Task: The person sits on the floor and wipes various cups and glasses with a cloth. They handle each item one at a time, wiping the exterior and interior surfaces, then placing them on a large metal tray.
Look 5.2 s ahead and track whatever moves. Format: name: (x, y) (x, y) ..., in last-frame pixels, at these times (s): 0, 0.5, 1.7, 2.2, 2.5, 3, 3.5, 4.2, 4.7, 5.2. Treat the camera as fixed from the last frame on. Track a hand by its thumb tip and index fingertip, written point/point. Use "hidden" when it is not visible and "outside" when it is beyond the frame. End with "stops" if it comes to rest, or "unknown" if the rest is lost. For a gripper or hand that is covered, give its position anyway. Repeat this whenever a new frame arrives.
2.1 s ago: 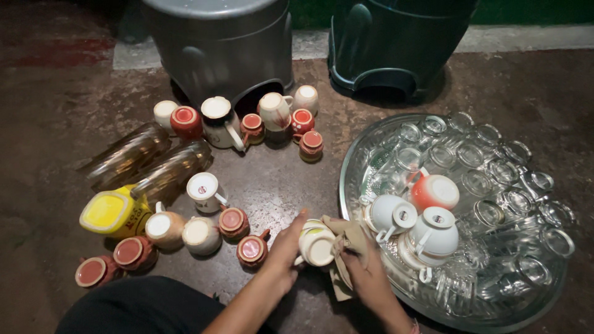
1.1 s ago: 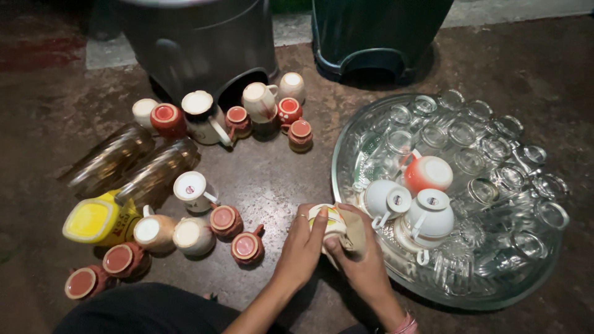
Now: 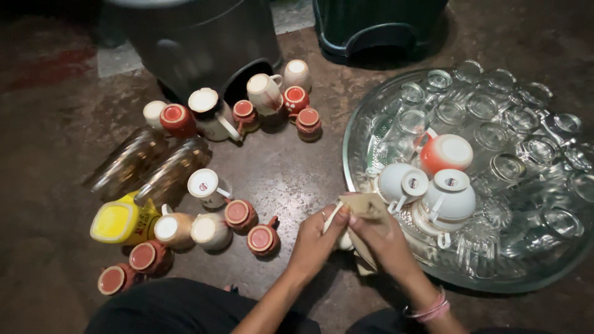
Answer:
cream cup with orange flower and yellow-green leaves: (340, 225) (335, 204) (332, 221) (322, 223) (330, 222) (311, 216) (323, 225) (334, 226) (326, 227) (345, 218)
beige cloth: (366, 225) (364, 213) (355, 234) (343, 234) (376, 213) (324, 236) (334, 253) (357, 247) (334, 261) (370, 234)
left hand: (344, 211)/(354, 223) (334, 201)/(342, 192) (317, 193)/(318, 197) (305, 196)/(329, 207) (322, 196)/(336, 201) (301, 192)/(323, 198) (331, 204)/(336, 212) (337, 206)/(342, 213) (328, 204)/(334, 204) (349, 212)/(341, 197)
right hand: (350, 219)/(347, 199) (348, 225)/(357, 187) (341, 227)/(341, 217) (335, 247)/(335, 222) (360, 220)/(375, 198) (306, 259)/(322, 213) (316, 264)/(321, 236) (347, 239)/(342, 225) (321, 265)/(325, 246) (391, 206)/(362, 201)

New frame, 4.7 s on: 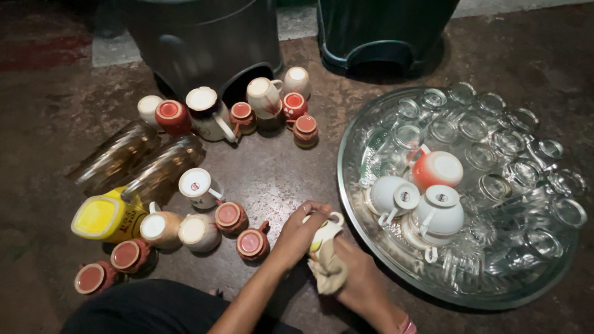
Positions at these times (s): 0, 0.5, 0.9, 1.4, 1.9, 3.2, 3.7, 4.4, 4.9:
cream cup with orange flower and yellow-green leaves: (321, 233) (341, 225) (328, 219) (300, 209) (312, 188) (322, 207) (318, 208) (319, 208) (325, 207)
beige cloth: (328, 267) (364, 242) (359, 238) (332, 241) (360, 190) (337, 238) (342, 236) (334, 235) (351, 239)
left hand: (325, 210)/(330, 211) (346, 219)/(338, 204) (320, 197)/(322, 202) (311, 212)/(310, 184) (317, 190)/(313, 169) (336, 191)/(324, 194) (334, 193)/(318, 194) (318, 181)/(323, 191) (321, 180)/(324, 184)
right hand: (314, 271)/(320, 252) (387, 216)/(358, 209) (327, 245)/(324, 232) (311, 248)/(314, 229) (377, 185)/(373, 158) (317, 241)/(329, 208) (329, 226)/(325, 214) (315, 238)/(323, 208) (345, 215)/(333, 214)

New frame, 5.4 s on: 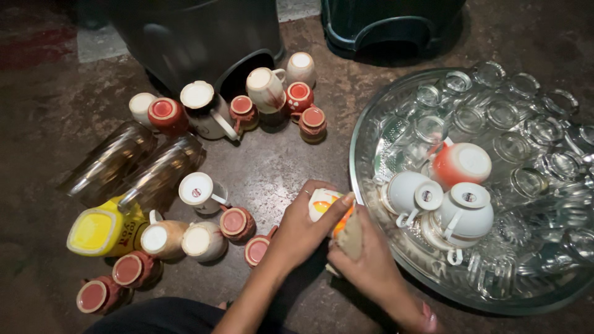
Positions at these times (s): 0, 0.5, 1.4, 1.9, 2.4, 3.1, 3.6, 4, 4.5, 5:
cream cup with orange flower and yellow-green leaves: (330, 210) (332, 212) (339, 207) (329, 223) (330, 210) (331, 204) (336, 204) (335, 215) (344, 231) (350, 242)
beige cloth: (347, 240) (347, 241) (364, 234) (343, 245) (350, 234) (368, 241) (416, 215) (359, 232) (359, 244) (375, 255)
left hand: (347, 202)/(336, 194) (353, 208)/(336, 196) (344, 198)/(343, 186) (328, 189)/(335, 212) (344, 196)/(339, 192) (356, 207)/(334, 186) (328, 195)/(348, 191) (344, 212)/(353, 199) (349, 226)/(360, 222) (359, 242)/(367, 233)
right hand: (332, 249)/(345, 212) (331, 252)/(345, 205) (347, 221)/(345, 207) (323, 253)/(334, 220) (332, 243)/(345, 207) (357, 238)/(353, 212) (431, 223)/(426, 203) (365, 271)/(361, 209) (343, 269)/(341, 220) (353, 249)/(355, 210)

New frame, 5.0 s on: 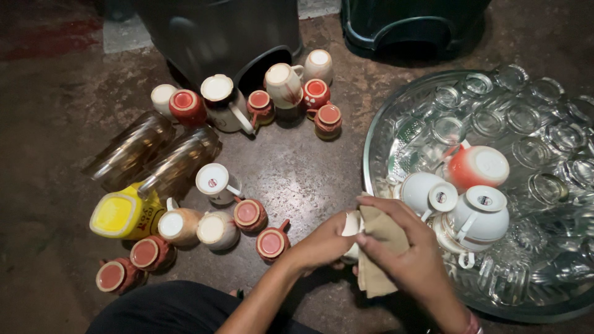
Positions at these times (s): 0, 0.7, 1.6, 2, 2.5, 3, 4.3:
cream cup with orange flower and yellow-green leaves: (356, 236) (386, 264) (362, 228) (387, 218) (409, 242) (409, 243) (438, 237)
beige cloth: (381, 249) (389, 215) (384, 243) (414, 235) (429, 247) (424, 242) (346, 236)
left hand: (365, 236)/(374, 228) (390, 273)/(405, 268) (367, 230)/(373, 220) (354, 202)/(355, 195) (362, 207)/(364, 202) (362, 205)/(363, 202) (224, 187)/(229, 166)
right hand: (360, 242)/(363, 204) (399, 202)/(379, 187) (354, 250)/(365, 203) (389, 242)/(400, 193) (410, 261)/(422, 217) (418, 255)/(415, 218) (350, 259)/(332, 223)

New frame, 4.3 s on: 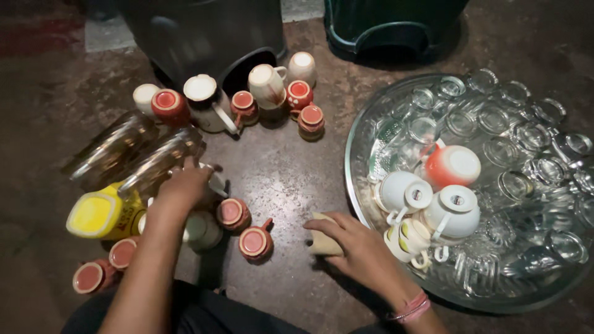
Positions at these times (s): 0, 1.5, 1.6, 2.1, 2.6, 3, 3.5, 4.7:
beige cloth: (324, 237) (345, 221) (330, 211) (372, 216) (386, 220) (369, 205) (362, 224) (374, 216)
white mug with green flower print: (204, 185) (322, 211) (316, 214) (354, 226) (361, 216) (342, 194) (335, 204) (319, 190)
left hand: (206, 190)/(211, 169) (326, 211)/(326, 209) (319, 212)/(324, 205) (346, 223)/(354, 218) (337, 208)/(348, 206) (324, 194)/(335, 192) (332, 195)/(335, 199) (298, 180)/(315, 182)
right hand: (328, 259)/(310, 224) (336, 223)/(344, 187) (325, 234)/(324, 198) (367, 203)/(359, 184) (390, 197)/(371, 193) (373, 203)/(374, 183) (343, 229)/(365, 194) (370, 202)/(377, 190)

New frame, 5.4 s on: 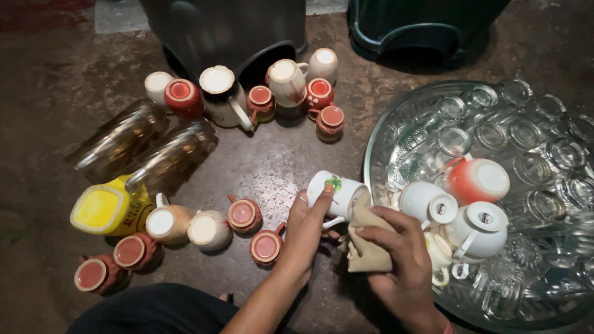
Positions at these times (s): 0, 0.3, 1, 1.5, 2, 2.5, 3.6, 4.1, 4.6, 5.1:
beige cloth: (369, 238) (381, 227) (376, 247) (380, 250) (366, 245) (373, 225) (355, 247) (366, 252) (370, 261) (360, 256)
white mug with green flower print: (336, 197) (342, 198) (342, 240) (354, 226) (337, 218) (336, 223) (327, 229) (343, 232) (349, 234) (346, 228)
left hand: (328, 188)/(334, 193) (331, 188)/(338, 195) (324, 194)/(329, 201) (348, 198)/(347, 204) (338, 196)/(332, 195) (319, 189)/(333, 202) (323, 198)/(323, 210) (352, 209)/(338, 212) (358, 205)/(348, 204) (344, 202)/(337, 210)
right hand: (361, 257)/(364, 227) (373, 239)/(383, 209) (374, 224)/(358, 226) (388, 208)/(366, 213) (353, 232)/(350, 225) (363, 228)/(378, 199) (328, 261)/(336, 235) (333, 257)/(339, 238) (365, 231)/(347, 222) (335, 251)/(340, 242)

